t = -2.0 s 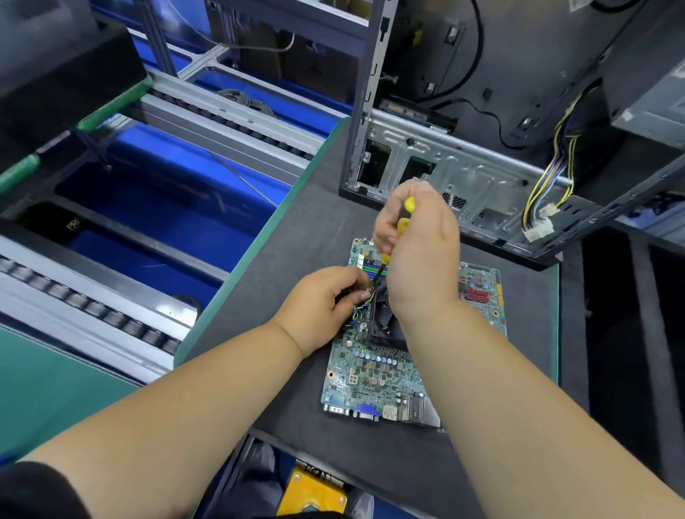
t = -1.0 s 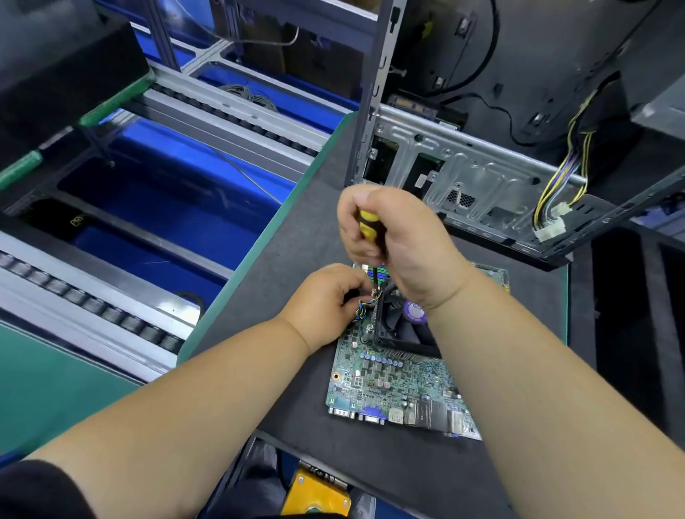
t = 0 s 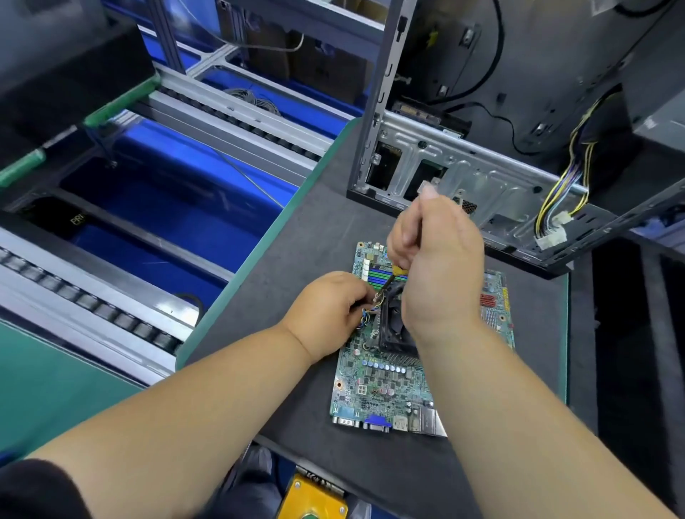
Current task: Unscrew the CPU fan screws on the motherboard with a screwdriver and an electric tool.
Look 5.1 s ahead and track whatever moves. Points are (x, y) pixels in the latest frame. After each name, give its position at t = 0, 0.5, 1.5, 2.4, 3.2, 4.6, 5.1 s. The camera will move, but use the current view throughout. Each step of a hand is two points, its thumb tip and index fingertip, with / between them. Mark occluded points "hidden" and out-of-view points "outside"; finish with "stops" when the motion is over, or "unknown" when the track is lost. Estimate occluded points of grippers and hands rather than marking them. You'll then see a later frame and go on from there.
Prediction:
yellow and black screwdriver: (401, 265) (391, 246) (385, 251) (421, 234) (404, 264) hidden hidden
left hand: (357, 305)/(368, 298) (361, 306)/(365, 304) (360, 306)/(370, 296) (349, 305)/(362, 302) (413, 315)/(395, 277) (395, 308)/(367, 306) (402, 288)/(382, 302)
right hand: (416, 193)/(412, 242) (404, 173)/(390, 208) (378, 200)/(389, 225) (413, 189)/(428, 229) (392, 248)/(416, 258) (381, 279)/(399, 276) (403, 254)/(414, 256)

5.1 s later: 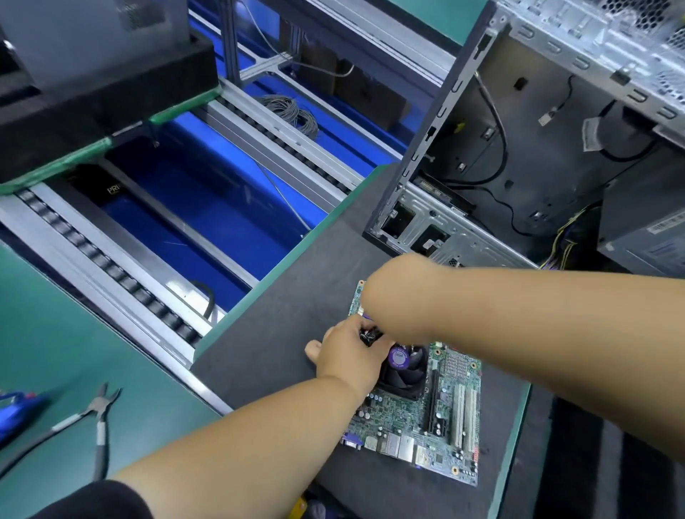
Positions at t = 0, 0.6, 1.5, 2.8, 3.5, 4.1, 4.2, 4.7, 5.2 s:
yellow and black screwdriver: hidden hidden (399, 356) (415, 343) (406, 345) (411, 342) (411, 344) (447, 325) (433, 339)
left hand: (390, 331)/(372, 338) (389, 320)/(376, 333) (369, 413)/(366, 322) (363, 399)/(364, 321) (360, 398)/(361, 324) (360, 399)/(363, 323) (360, 399)/(364, 324) (373, 391)/(379, 332) (359, 372)/(364, 325)
right hand: (394, 309)/(402, 316) (404, 325)/(417, 328) (386, 411)/(400, 328) (394, 395)/(402, 317) (395, 397)/(402, 332) (391, 397)/(402, 320) (387, 396)/(402, 324) (464, 333)/(469, 323) (450, 360)/(441, 333)

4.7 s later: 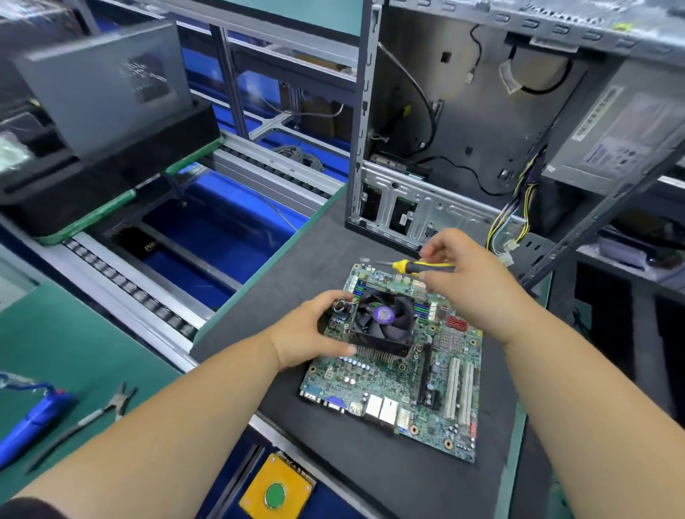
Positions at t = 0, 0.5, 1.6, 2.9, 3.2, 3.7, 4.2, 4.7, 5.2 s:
yellow and black screwdriver: (406, 266) (405, 291) (395, 318) (366, 303) (368, 306) (391, 262) (374, 267) (361, 264) (364, 260)
left hand: (355, 350)/(357, 297) (346, 341)/(347, 298) (346, 344)/(356, 297) (340, 363)/(358, 299) (340, 364)/(357, 298) (347, 298)/(355, 294) (353, 307)/(361, 297) stops
right hand: (424, 273)/(424, 259) (425, 309)/(412, 285) (381, 352)/(412, 311) (348, 342)/(378, 310) (348, 333)/(377, 300) (401, 245)/(414, 254) (371, 247)/(391, 254) (359, 254)/(362, 251) (383, 204)/(371, 227)

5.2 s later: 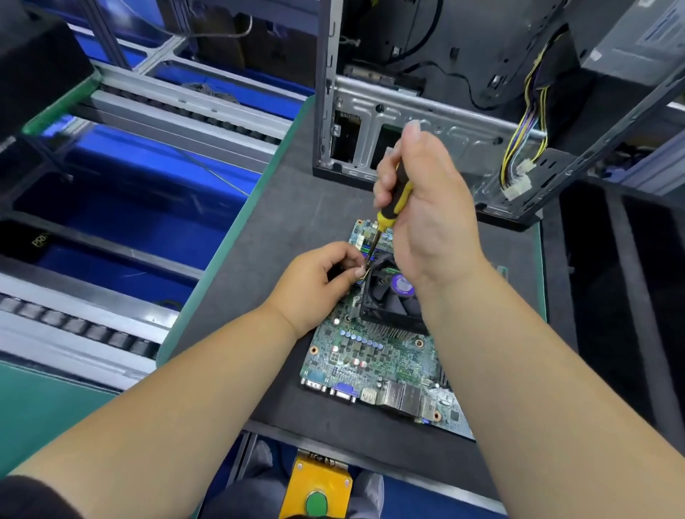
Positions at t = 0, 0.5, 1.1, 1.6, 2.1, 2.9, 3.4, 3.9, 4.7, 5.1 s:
yellow and black screwdriver: (387, 216) (373, 217) (402, 209) (382, 212) (403, 223) (395, 195) (376, 204) (378, 216) (379, 208) (357, 200)
left hand: (359, 270)/(363, 266) (358, 270)/(361, 268) (355, 271)/(361, 266) (356, 272)/(358, 270) (356, 272)/(358, 269) (357, 272)/(373, 273) (344, 275)/(360, 269) (399, 320)/(393, 249) (392, 315)/(386, 246) (393, 315)/(388, 249)
right hand: (408, 129)/(392, 167) (384, 133)/(362, 169) (400, 158)/(407, 198) (405, 146)/(378, 178) (404, 163)/(421, 192) (390, 166)/(389, 205) (351, 175)/(374, 206) (359, 145)/(364, 187) (378, 131)/(371, 170) (327, 170)/(350, 200)

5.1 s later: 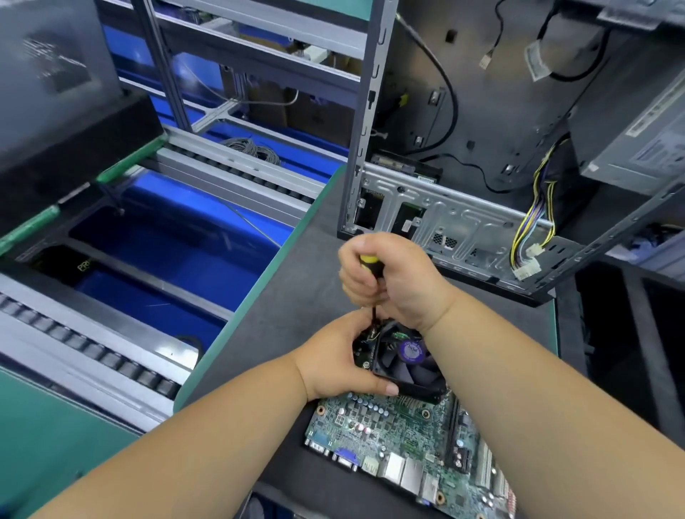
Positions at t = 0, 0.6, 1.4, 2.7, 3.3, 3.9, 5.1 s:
yellow and black screwdriver: (372, 280) (397, 296) (433, 294) (410, 338) (415, 357) (546, 414) (564, 404)
left hand: (401, 384)/(400, 317) (395, 383)/(394, 314) (392, 404)/(381, 314) (375, 409)/(380, 324) (376, 415)/(381, 326) (408, 365)/(399, 314) outside/(4, 516)
right hand: (348, 252)/(366, 280) (400, 245)/(415, 277) (383, 306)/(388, 287) (382, 387)/(405, 336) (371, 389)/(393, 315) (539, 384)/(564, 393) (199, 382)/(190, 359)

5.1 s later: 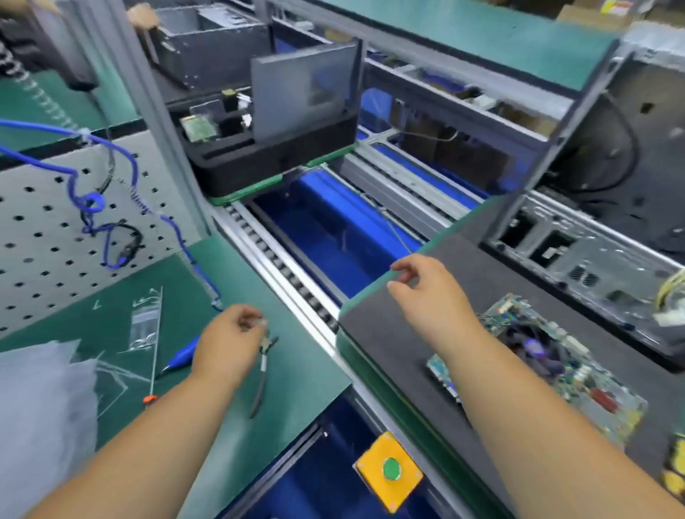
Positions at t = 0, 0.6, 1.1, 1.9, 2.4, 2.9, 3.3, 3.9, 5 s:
blue electric screwdriver: (184, 355) (219, 317) (438, 274) (659, 261) (569, 249) (561, 250) (560, 253) (553, 253) (555, 245)
left hand: (262, 323)/(264, 317) (235, 324)/(224, 317) (438, 274)/(417, 234) (518, 331)/(516, 299) (519, 361)/(546, 314) (516, 360)/(540, 311) (517, 360)/(539, 312) (514, 357)/(531, 311) (525, 360)/(548, 308)
right hand: (394, 282)/(391, 268) (363, 291)/(355, 282) (464, 268)/(457, 266) (644, 233)/(600, 248) (575, 239)/(548, 264) (569, 239)/(542, 266) (569, 242)/(540, 271) (557, 249)/(539, 273) (554, 235)/(533, 264)

